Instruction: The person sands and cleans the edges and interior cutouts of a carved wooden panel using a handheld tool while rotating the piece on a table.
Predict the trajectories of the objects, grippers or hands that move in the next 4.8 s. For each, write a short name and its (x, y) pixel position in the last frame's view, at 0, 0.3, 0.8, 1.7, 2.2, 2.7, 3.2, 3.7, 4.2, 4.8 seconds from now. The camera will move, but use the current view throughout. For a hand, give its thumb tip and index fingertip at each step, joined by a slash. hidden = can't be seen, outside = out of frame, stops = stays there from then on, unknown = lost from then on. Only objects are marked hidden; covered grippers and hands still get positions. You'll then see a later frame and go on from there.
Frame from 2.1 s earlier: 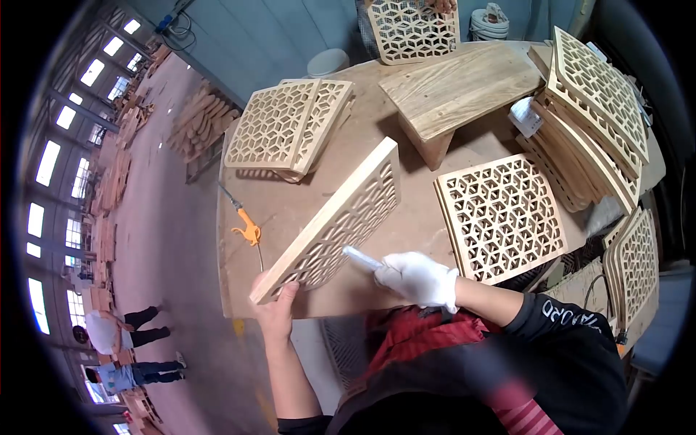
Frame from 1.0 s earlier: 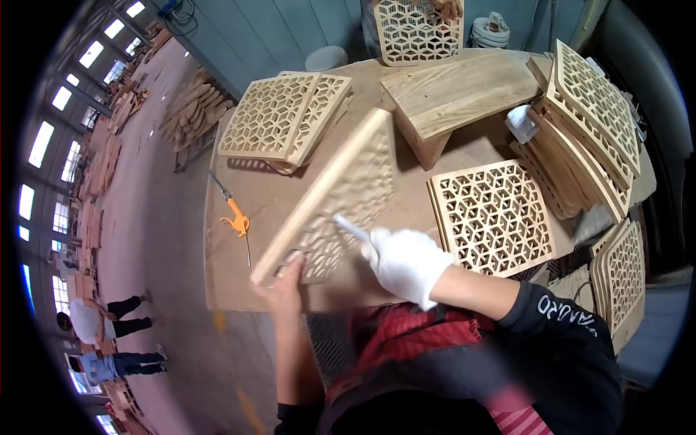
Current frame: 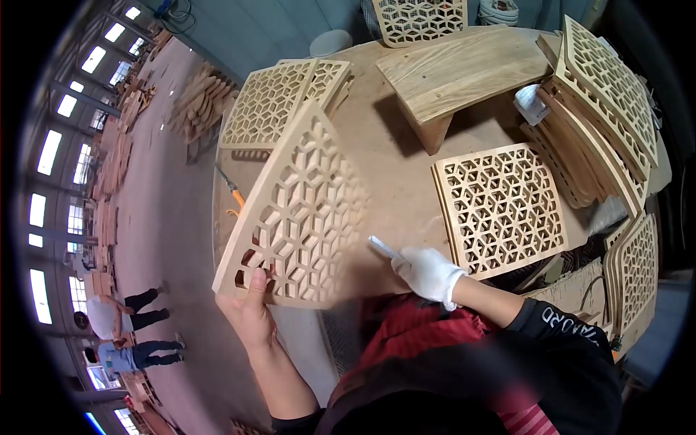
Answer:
carved wooden lattice panel: (302, 213) (315, 213) (331, 210) (324, 205) (313, 203) (307, 202) (302, 198) (283, 199) (278, 197) (283, 202)
sandpaper-wrapped stick: (387, 250) (362, 252) (343, 237) (332, 232) (328, 236) (336, 230) (344, 225) (337, 234) stops
left hand: (259, 267)/(241, 247) (275, 273)/(255, 256) (300, 249)/(272, 225) (293, 222)/(274, 218) (284, 217)/(266, 214) (283, 217)/(265, 214) (278, 215)/(259, 214) (281, 226)/(264, 224) stops
right hand: (392, 262)/(398, 270) (371, 267)/(375, 267) (362, 251)/(338, 234) (350, 256)/(345, 250) (354, 259)/(347, 253) (331, 248)/(325, 237) (358, 237)/(355, 236) (329, 229)/(336, 241) (338, 229)/(340, 239) (328, 225)/(331, 233)

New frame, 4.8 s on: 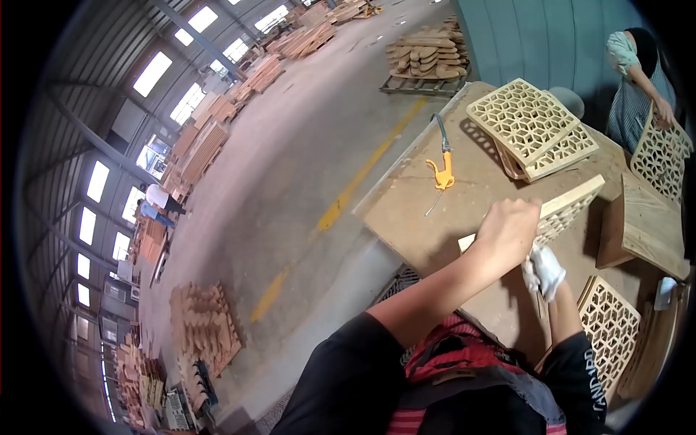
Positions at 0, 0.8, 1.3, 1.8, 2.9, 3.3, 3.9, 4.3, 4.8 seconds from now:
sandpaper-wrapped stick: (533, 266) (530, 265) (529, 260) (529, 268) (525, 253) (516, 271) (511, 259) (509, 259) (512, 250)
left hand: (536, 228)/(526, 215) (534, 228)/(524, 214) (533, 223)/(524, 202) (531, 208)/(519, 195) (537, 224)/(523, 210) (534, 225)/(522, 208) (537, 229)/(524, 211) (535, 225)/(522, 208) (528, 205)/(519, 193)
right hand: (529, 253)/(528, 261) (530, 259)/(530, 267) (528, 272)/(525, 278) (527, 280)/(522, 287) (524, 245)/(522, 264) (519, 286)/(513, 292) (509, 281)/(502, 278) (509, 277)/(505, 260) (510, 271)/(507, 270)

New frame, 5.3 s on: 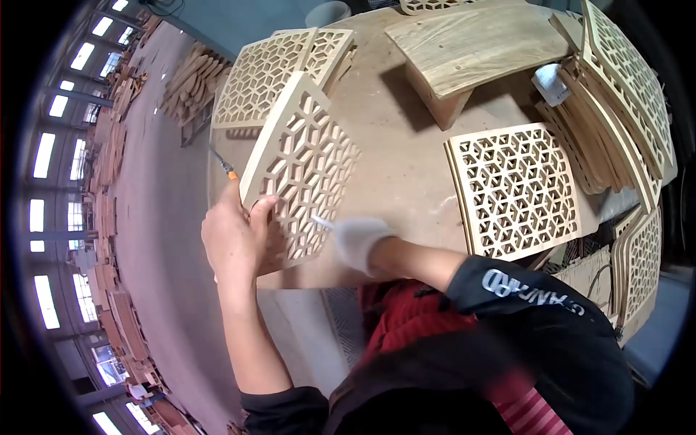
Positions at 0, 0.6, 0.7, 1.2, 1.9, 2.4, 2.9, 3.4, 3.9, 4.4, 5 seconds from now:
carved wooden lattice panel: (301, 177) (300, 178) (298, 178) (297, 178) (291, 175) (290, 170) (290, 165) (291, 166) (292, 168) stops
sandpaper-wrapped stick: (327, 224) (306, 244) (305, 244) (304, 244) (351, 241) (314, 228) (312, 229) (298, 221) (303, 226) (347, 254) (350, 186)
left hand: (268, 198)/(244, 194) (265, 198)/(246, 201) (265, 198)/(247, 200) (265, 198)/(246, 201) (260, 194)/(243, 193) (258, 194)/(242, 195) (266, 192)/(243, 199) (262, 187)/(243, 189) (262, 192)/(242, 186) (253, 185)/(238, 185) (271, 129)/(264, 107)
right hand: (346, 248)/(345, 244) (320, 263)/(319, 260) (321, 268)/(315, 260) (316, 264)/(316, 260) (362, 258)/(363, 256) (335, 242)/(342, 244) (321, 241)/(322, 245) (309, 242)/(311, 244) (312, 246)/(315, 244) (348, 249)/(349, 250) (361, 195)/(364, 204)

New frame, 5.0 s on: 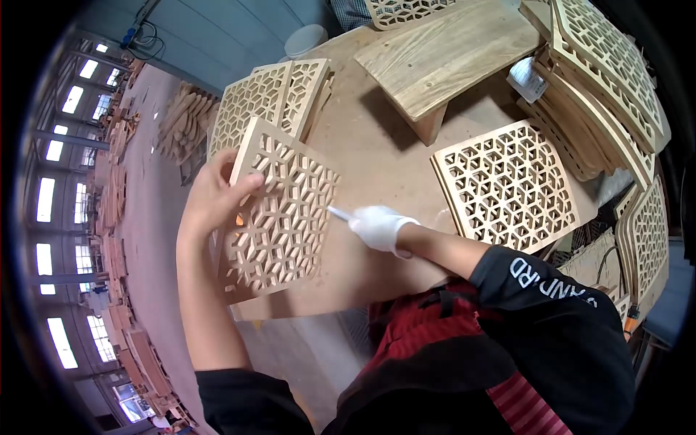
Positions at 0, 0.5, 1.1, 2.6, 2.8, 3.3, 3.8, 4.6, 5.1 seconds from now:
carved wooden lattice panel: (278, 213) (280, 199) (275, 195) (278, 182) (278, 183) (280, 187) (281, 190) (274, 189) (274, 183)
sandpaper-wrapped stick: (343, 215) (316, 214) (304, 207) (313, 209) (311, 209) (308, 210) (332, 190) (326, 187) (322, 185)
left hand: (257, 178)/(248, 156) (279, 160)/(272, 111) (272, 155)/(266, 114) (279, 159)/(279, 109) (281, 160)/(279, 110) (280, 161)/(278, 111) (280, 160)/(278, 111) (275, 161)/(276, 111) (270, 155)/(272, 108)
right hand: (353, 223)/(358, 230) (329, 224)/(326, 222) (317, 225)/(314, 222) (334, 225)/(335, 226) (325, 232)/(321, 229) (323, 229)/(323, 227) (352, 202)/(352, 205) (335, 198)/(319, 188) (338, 198)/(337, 197)

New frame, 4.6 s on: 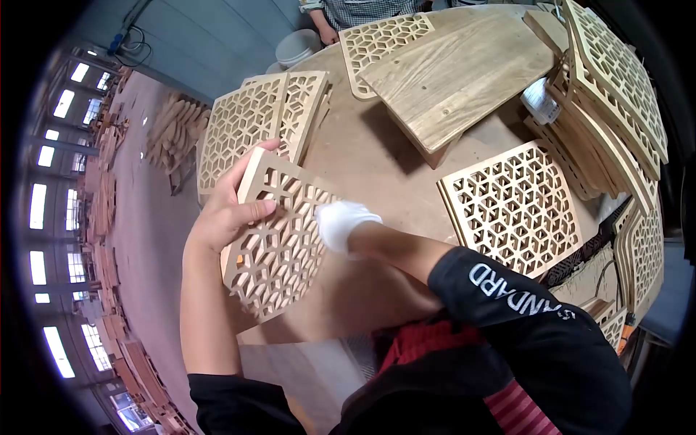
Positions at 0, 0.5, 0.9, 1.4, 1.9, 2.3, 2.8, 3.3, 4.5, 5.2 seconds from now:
carved wooden lattice panel: (280, 239) (280, 232) (281, 231) (278, 232) (342, 272) (345, 272) (357, 268) (359, 294) (380, 314) (379, 313)
sandpaper-wrapped stick: (330, 220) (326, 217) (346, 234) (369, 230) (392, 227) (401, 224) (435, 230) (412, 238) hidden hidden
left hand: (280, 210)/(276, 144) (274, 203)/(271, 140) (269, 201)/(267, 140) (273, 204)/(270, 140) (291, 231)/(287, 189) (307, 236)/(298, 184) (328, 246)/(299, 185) (322, 278)/(288, 208) (374, 268)/(357, 246) (373, 271)/(356, 248)
right hand: (339, 230)/(321, 217) (344, 232)/(341, 230) (364, 243)/(365, 245) (330, 225)/(325, 222) (392, 252)/(389, 248) (408, 259)/(407, 250) (447, 244)/(451, 244) (432, 252)/(428, 250) (425, 255)/(423, 255) (425, 262)/(427, 260)

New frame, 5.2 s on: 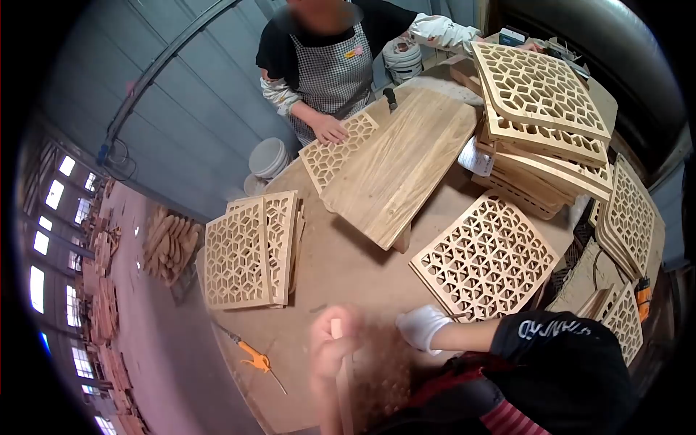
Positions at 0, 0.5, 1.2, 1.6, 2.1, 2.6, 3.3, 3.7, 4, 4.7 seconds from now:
carved wooden lattice panel: (368, 375) (372, 378) (373, 384) (356, 396) (335, 381) (340, 379) (325, 371) (312, 354) (313, 358) (324, 356)
sandpaper-wrapped stick: hidden (404, 327) (425, 328) (416, 323) (391, 300) (387, 301) (390, 304) (363, 285) (362, 284) (377, 302)
left hand: (357, 348)/(340, 335) (359, 350)/(343, 339) (358, 354)/(341, 342) (312, 387)/(282, 376) (263, 434)/(234, 429) outside (256, 405)/(249, 395) (265, 409)/(255, 399) (270, 407)/(250, 398) (308, 353)/(290, 356)
right hand: (411, 331)/(413, 329) (418, 330)/(414, 329) (440, 335)/(443, 333) (420, 330)/(422, 334) (392, 309)/(389, 318) (385, 310)/(382, 317) (390, 313)/(386, 318) (362, 291)/(355, 296) (362, 294)/(355, 297) (382, 310)/(383, 315)

